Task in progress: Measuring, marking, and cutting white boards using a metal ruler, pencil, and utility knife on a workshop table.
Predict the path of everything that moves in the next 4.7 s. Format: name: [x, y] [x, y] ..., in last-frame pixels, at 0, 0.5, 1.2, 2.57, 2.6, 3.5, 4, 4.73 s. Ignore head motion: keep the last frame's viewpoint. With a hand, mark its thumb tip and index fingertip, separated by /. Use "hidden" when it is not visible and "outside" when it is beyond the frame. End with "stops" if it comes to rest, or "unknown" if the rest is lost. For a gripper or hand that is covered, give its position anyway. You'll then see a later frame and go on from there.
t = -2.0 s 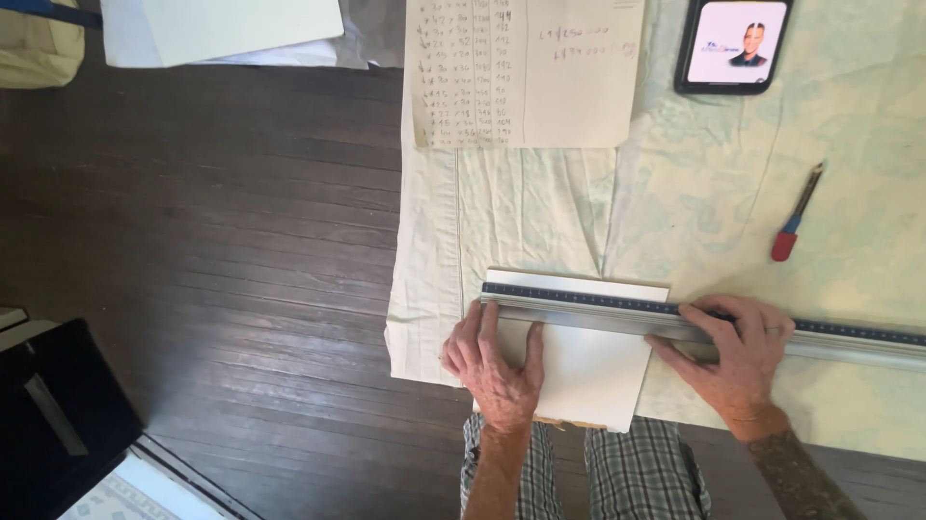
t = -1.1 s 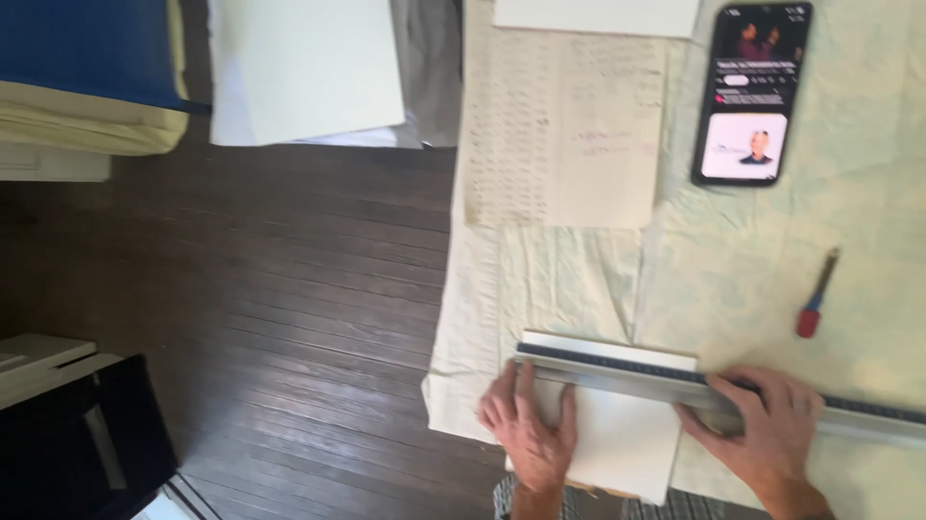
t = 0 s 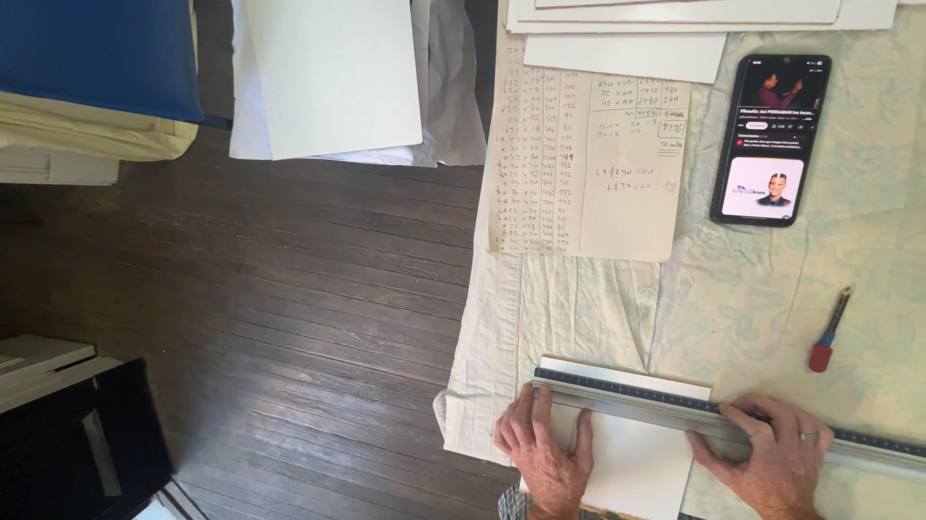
left hand: [588, 411]/[546, 388] [588, 411]/[545, 387] [589, 411]/[545, 388] [579, 222]/[564, 187] [578, 221]/[565, 187] [586, 260]/[560, 229] [572, 284]/[547, 251] [616, 246]/[585, 178]

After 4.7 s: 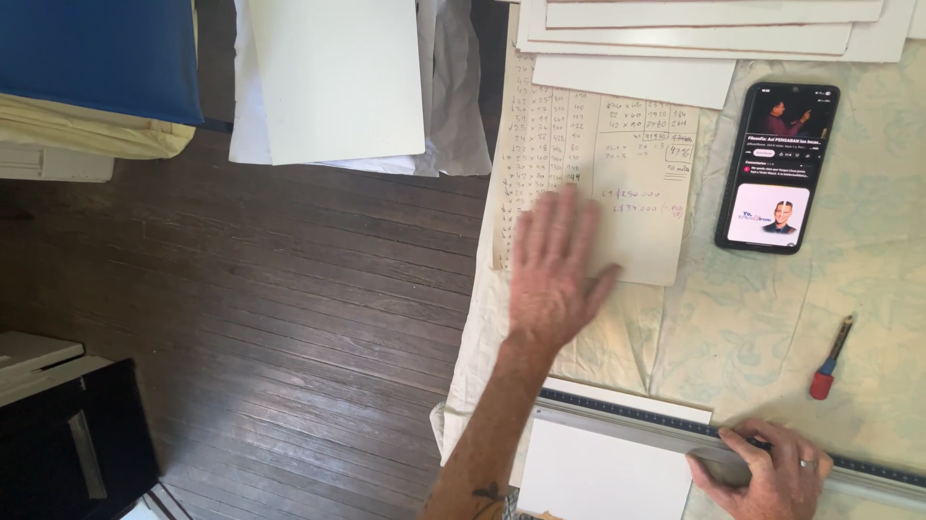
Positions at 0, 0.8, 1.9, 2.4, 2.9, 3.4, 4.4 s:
cream paper sheet with handwritten numbers: [600, 169] [603, 202] stops
left hand: [620, 265]/[592, 198] [638, 318]/[629, 249] [638, 332]/[631, 263] [617, 295]/[588, 232] [578, 281]/[550, 233] [556, 293]/[532, 250] [560, 283]/[530, 241]

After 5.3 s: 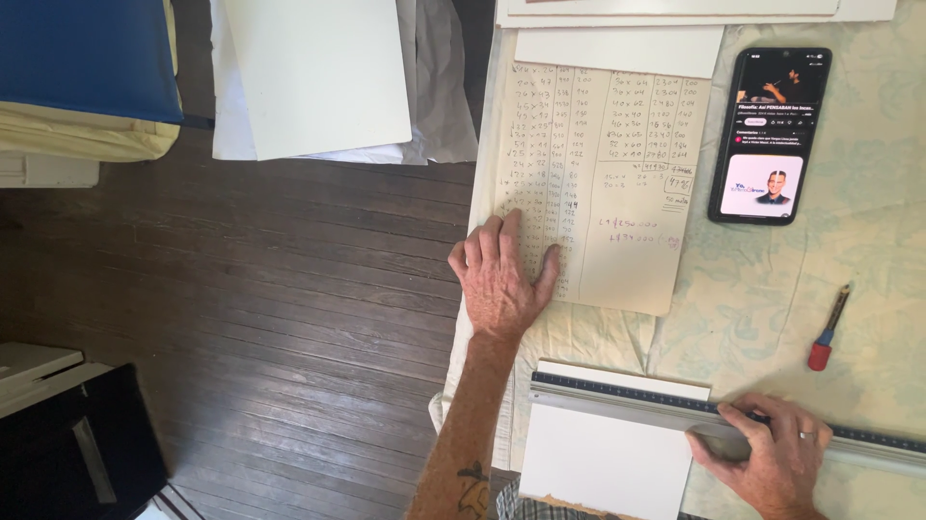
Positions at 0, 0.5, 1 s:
left hand: [557, 249]/[514, 214] [556, 250]/[515, 223] [550, 276]/[517, 239]

